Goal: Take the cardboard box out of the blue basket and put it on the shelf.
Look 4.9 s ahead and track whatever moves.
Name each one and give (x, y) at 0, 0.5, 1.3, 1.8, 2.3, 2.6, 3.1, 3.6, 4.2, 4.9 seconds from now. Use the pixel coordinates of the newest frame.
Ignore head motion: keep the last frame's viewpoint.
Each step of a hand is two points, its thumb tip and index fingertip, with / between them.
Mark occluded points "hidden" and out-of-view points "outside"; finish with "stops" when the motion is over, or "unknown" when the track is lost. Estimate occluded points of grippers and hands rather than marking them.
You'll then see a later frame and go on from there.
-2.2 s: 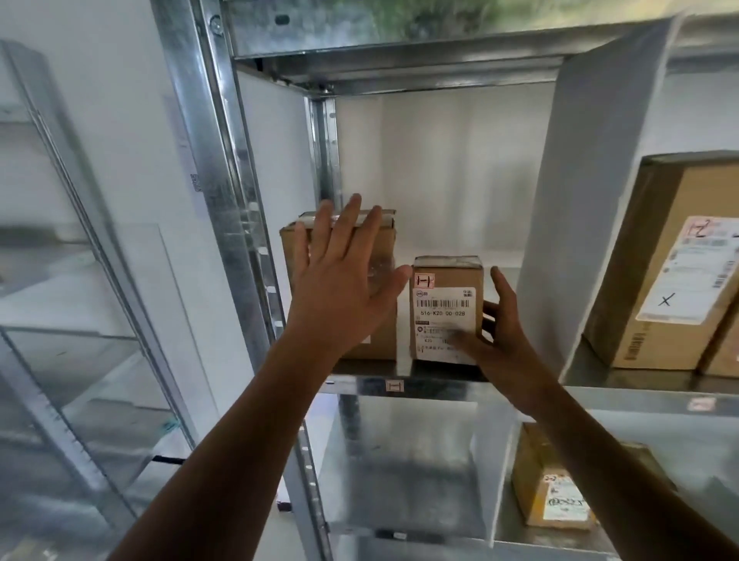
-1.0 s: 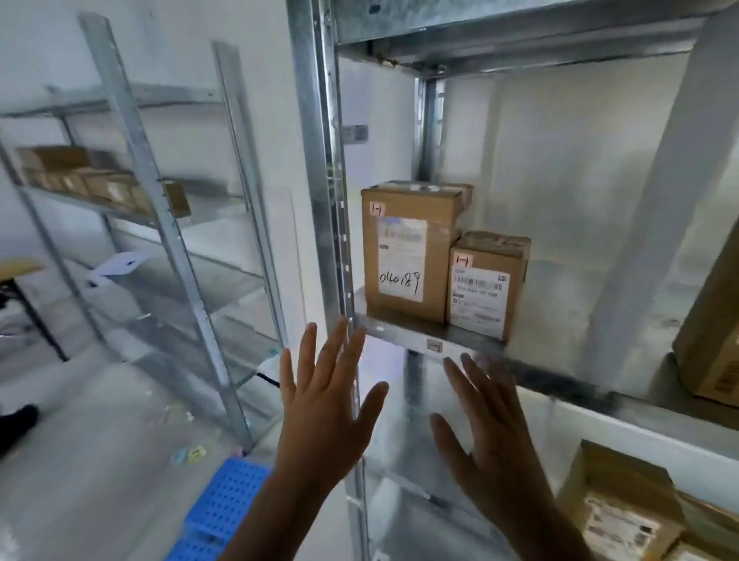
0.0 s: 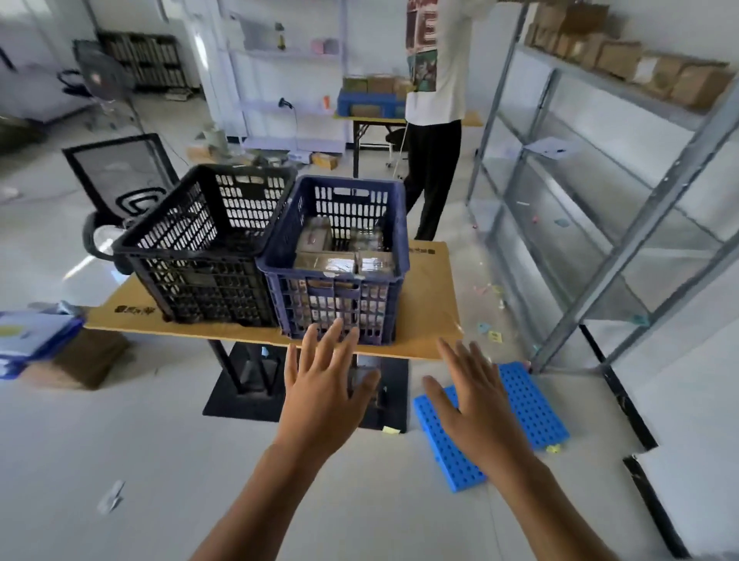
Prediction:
cardboard box marked 0555: (314, 237) (314, 237) (314, 237) (314, 237) (328, 233) (327, 213) (311, 216) (327, 241) (391, 444) outside
left hand: (372, 366)/(352, 321) (330, 292)/(309, 269) (327, 222)/(312, 214) (335, 255)/(332, 235) (331, 230)/(318, 206) (324, 207)/(307, 191) (296, 203)/(292, 196) (296, 236)/(299, 230) (360, 419)/(407, 392) outside
right hand: (432, 377)/(442, 333) (366, 292)/(374, 268) (351, 219)/(354, 208) (346, 233)/(355, 224) (342, 220)/(357, 214) (338, 197)/(346, 188) (321, 208)/(333, 195) (317, 263)/(366, 256) (437, 468)/(520, 491) outside

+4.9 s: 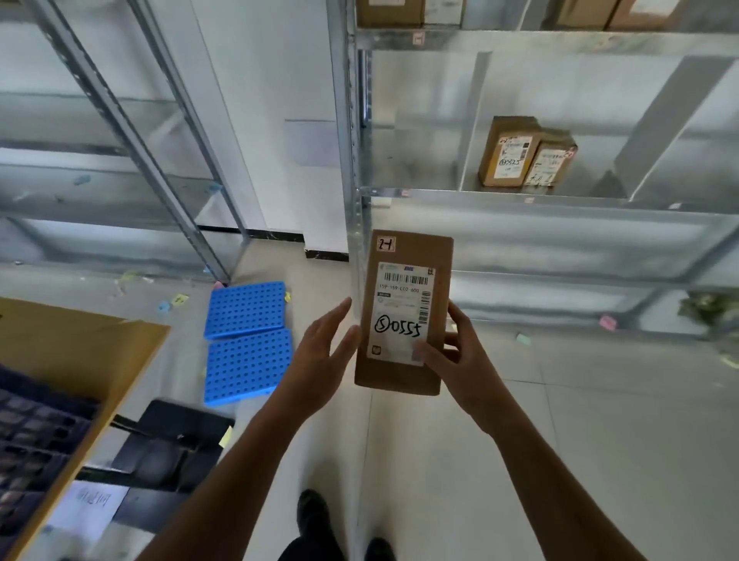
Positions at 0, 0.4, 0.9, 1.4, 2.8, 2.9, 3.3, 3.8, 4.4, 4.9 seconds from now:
cardboard box marked 0555: (404, 312) (422, 254) (388, 202) (400, 158) (389, 130) (389, 131) (389, 138) stops
left hand: (356, 328)/(347, 297) (357, 266)/(351, 242) (345, 201)/(339, 184) (382, 175)/(371, 149) (393, 119)/(374, 111) (394, 120)/(372, 111) (406, 143)/(398, 131) (392, 236)/(365, 229) (266, 369)/(216, 380) outside
right hand: (413, 343)/(438, 300) (424, 276)/(449, 249) (387, 215)/(410, 196) (403, 169)/(419, 145) (393, 139)/(400, 126) (396, 147)/(407, 136) (421, 179)/(428, 170) (412, 218)/(406, 206) (288, 339)/(265, 318) (50, 437)/(14, 407)

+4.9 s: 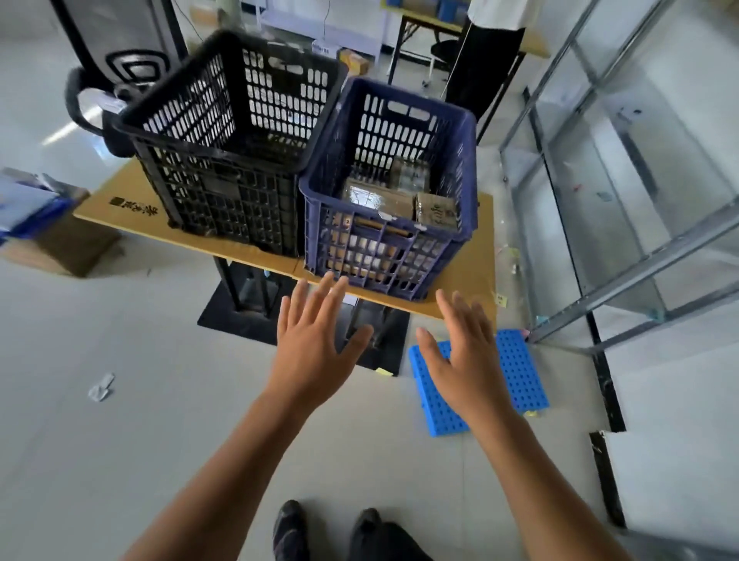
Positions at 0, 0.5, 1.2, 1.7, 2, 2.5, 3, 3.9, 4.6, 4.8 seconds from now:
cardboard box marked 77 with green-stained label: (410, 176) (410, 176) (410, 176) (418, 174) (419, 176) (440, 96) (543, 223) (455, 429) outside outside
left hand: (368, 323)/(342, 275) (422, 199)/(397, 161) (416, 168)/(396, 148) (420, 185)/(397, 184) (414, 194)/(398, 182) (423, 127)/(415, 106) (502, 240)/(499, 210) (480, 426)/(499, 433) outside outside
right hand: (421, 329)/(441, 290) (444, 211)/(455, 187) (439, 156)/(452, 139) (439, 159)/(449, 143) (442, 155)/(454, 141) (449, 140)/(450, 140) (538, 288)/(573, 279) (507, 468)/(549, 487) outside outside

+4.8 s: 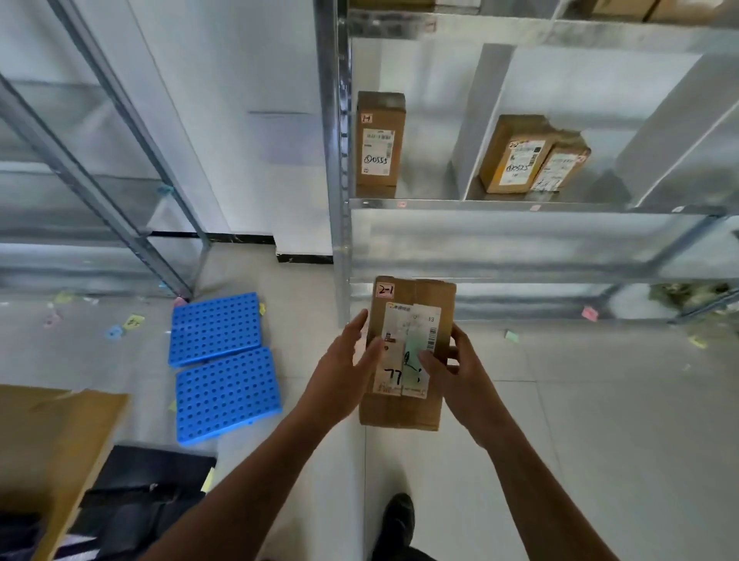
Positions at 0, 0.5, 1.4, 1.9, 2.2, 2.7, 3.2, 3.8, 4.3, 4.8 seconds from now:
cardboard box marked 77 with green-stained label: (408, 353) (460, 261) (430, 155) (426, 148) (431, 132) (424, 135) stops
left hand: (382, 339)/(372, 306) (417, 230)/(396, 196) (409, 96)/(395, 88) (414, 105)/(401, 97) (415, 110)/(398, 98) (411, 111)/(396, 98) (414, 102)/(399, 91) (357, 175)/(332, 161) (167, 392)/(109, 398) outside
right hand: (421, 352)/(433, 325) (473, 262)/(491, 237) (438, 151)/(451, 120) (435, 142)/(449, 121) (443, 106)/(454, 99) (432, 106)/(439, 90) (430, 110)/(436, 95) (373, 170)/(364, 150) (208, 354)/(174, 325) outside

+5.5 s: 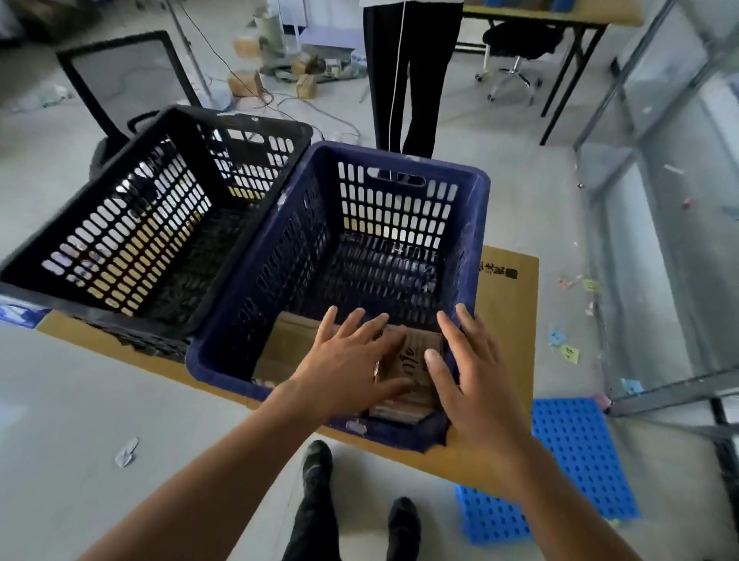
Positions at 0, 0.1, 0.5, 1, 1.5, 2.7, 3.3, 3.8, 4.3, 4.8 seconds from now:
narrow cardboard box with 2-3 sticker: (410, 370) (410, 370) (410, 316) (413, 288) (380, 503) outside outside hidden hidden hidden
left hand: (412, 376)/(404, 321) (411, 379)/(405, 308) (395, 342)/(404, 266) (361, 297)/(371, 230) (293, 535)/(338, 475) outside unknown
right hand: (433, 349)/(440, 308) (431, 337)/(441, 299) (430, 320)/(455, 296) (419, 318)/(434, 281) outside/(437, 516) outside unknown

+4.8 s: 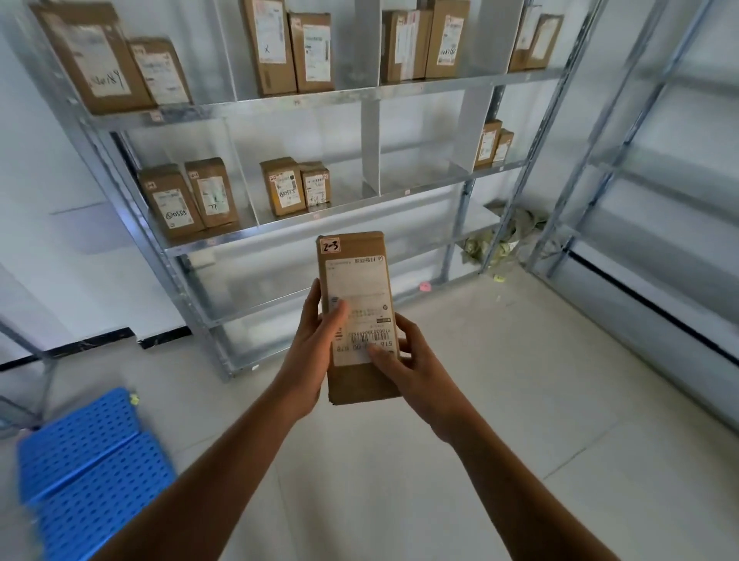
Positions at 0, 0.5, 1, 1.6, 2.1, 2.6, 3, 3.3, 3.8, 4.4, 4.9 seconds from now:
narrow cardboard box with 2-3 sticker: (359, 318) (321, 300) (343, 338) (482, 348) (531, 322) (492, 232) (496, 197) (499, 168) (447, 156) (406, 137) (401, 141)
left hand: (346, 306)/(336, 281) (290, 283)/(294, 249) (283, 368)/(278, 332) (431, 364)/(418, 336) (485, 316)/(468, 302) (465, 231)/(452, 228) (470, 197)/(457, 199) (489, 169)/(472, 172) (440, 156)/(429, 156) (393, 139)/(395, 149) (391, 139)/(387, 141)
right hand: (366, 346)/(379, 314) (327, 317)/(349, 282) (342, 357)/(372, 326) (490, 361)/(498, 349) (541, 329)/(542, 329) (499, 233)/(503, 240) (504, 198)/(503, 203) (506, 172)/(502, 171) (453, 161)/(448, 160) (416, 131)/(411, 138) (406, 138)/(402, 139)

